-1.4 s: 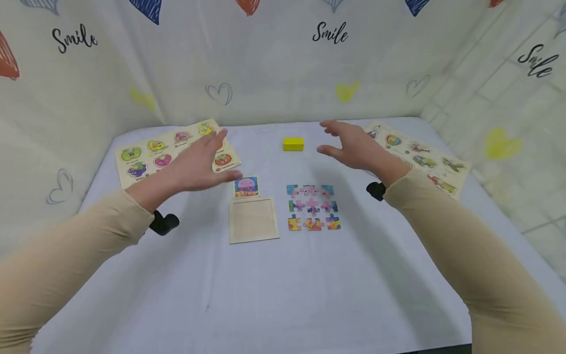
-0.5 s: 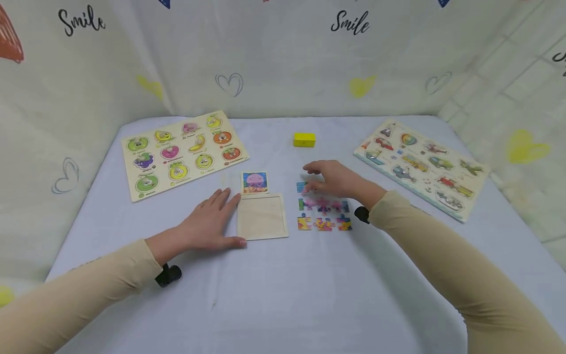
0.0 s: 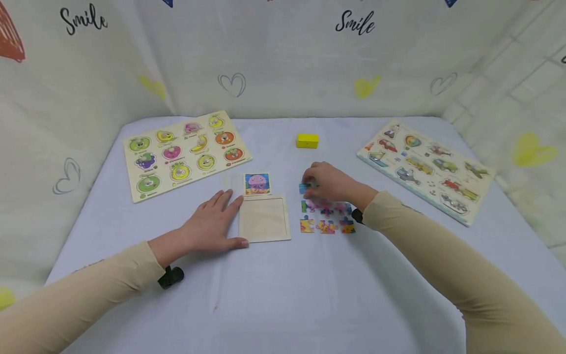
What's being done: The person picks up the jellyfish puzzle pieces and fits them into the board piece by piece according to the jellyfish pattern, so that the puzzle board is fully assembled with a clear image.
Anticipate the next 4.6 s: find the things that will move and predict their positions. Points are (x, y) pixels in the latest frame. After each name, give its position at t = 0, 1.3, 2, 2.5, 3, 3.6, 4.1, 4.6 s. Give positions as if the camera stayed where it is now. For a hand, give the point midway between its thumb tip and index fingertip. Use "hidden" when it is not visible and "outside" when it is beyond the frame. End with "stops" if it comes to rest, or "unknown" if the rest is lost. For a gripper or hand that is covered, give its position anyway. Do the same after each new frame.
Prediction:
blue top-left corner jellyfish puzzle piece: (304, 188) (267, 200) (249, 207) stops
right hand: (311, 191) (277, 199) (260, 205) (263, 205) (265, 208) (276, 197) (316, 180) (331, 190)

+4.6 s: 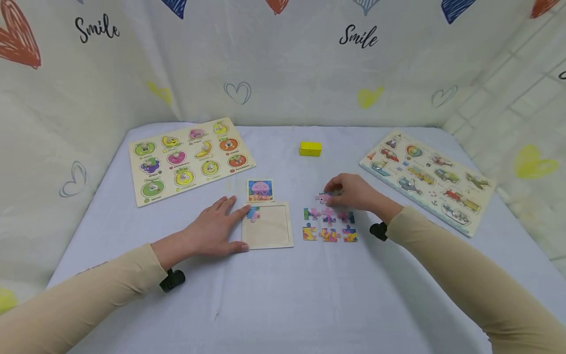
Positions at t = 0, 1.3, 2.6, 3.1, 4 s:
pink puzzle piece with jellyfish eyes: (325, 199) (280, 205) (264, 213) stops
right hand: (333, 197) (293, 201) (276, 210) (277, 210) (332, 191)

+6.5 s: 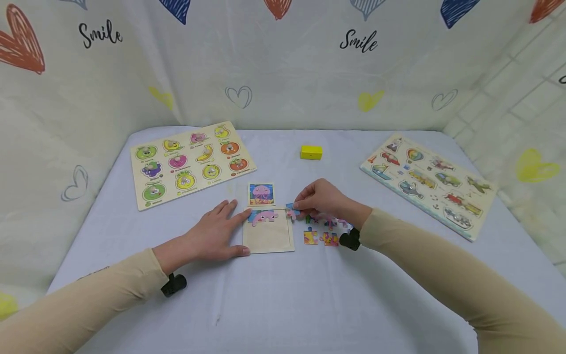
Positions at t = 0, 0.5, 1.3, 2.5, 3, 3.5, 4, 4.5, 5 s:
blue top-right corner jellyfish puzzle piece: (292, 210) (282, 215) stops
pink puzzle piece with green seaweed edge: (310, 220) (310, 220) (310, 220) (310, 220) (310, 220) (310, 220) (311, 218) (310, 218) (283, 221)
right hand: (302, 207) (290, 212) (290, 213) (288, 214) (294, 208) (320, 206) (321, 219) (320, 217) (294, 216)

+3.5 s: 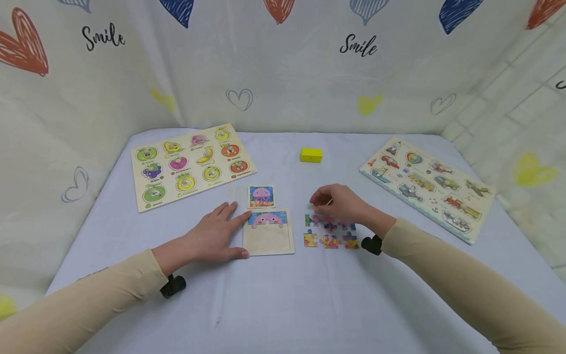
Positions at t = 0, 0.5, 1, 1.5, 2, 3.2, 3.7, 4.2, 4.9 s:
pink puzzle piece with green seaweed edge: (311, 220) (311, 220) (310, 220) (283, 223) (260, 228) (254, 229) stops
right hand: (320, 209) (321, 221) (320, 219) (295, 218) (270, 224) (266, 228) (265, 227) (275, 224) (337, 213)

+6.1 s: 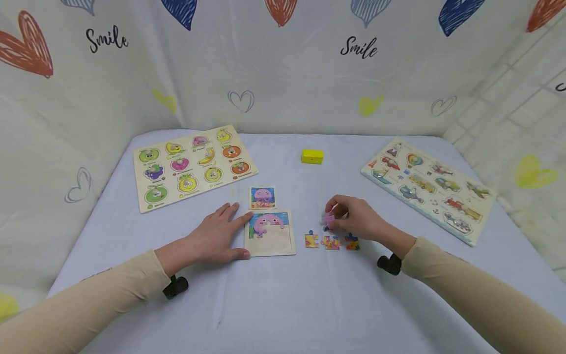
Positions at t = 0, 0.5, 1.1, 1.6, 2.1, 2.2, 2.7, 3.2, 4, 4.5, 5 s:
pink center puzzle piece with tentacles: (328, 220) (304, 217) (274, 227) (269, 230) stops
right hand: (335, 220) (312, 219) (284, 226) (278, 228) (279, 229) (279, 229) (278, 229) (276, 231) (280, 229) (309, 219) (349, 215)

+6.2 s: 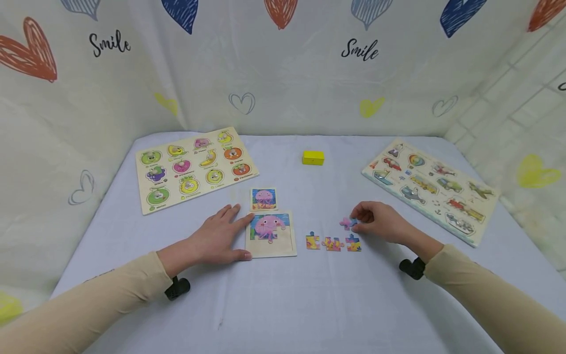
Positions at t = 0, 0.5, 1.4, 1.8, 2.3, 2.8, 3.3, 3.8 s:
pink and blue right-edge puzzle piece: (349, 223) (336, 219) (285, 232) stops
right hand: (359, 225) (346, 219) (291, 229) (291, 229) (292, 228) (291, 229) (297, 225) (322, 234)

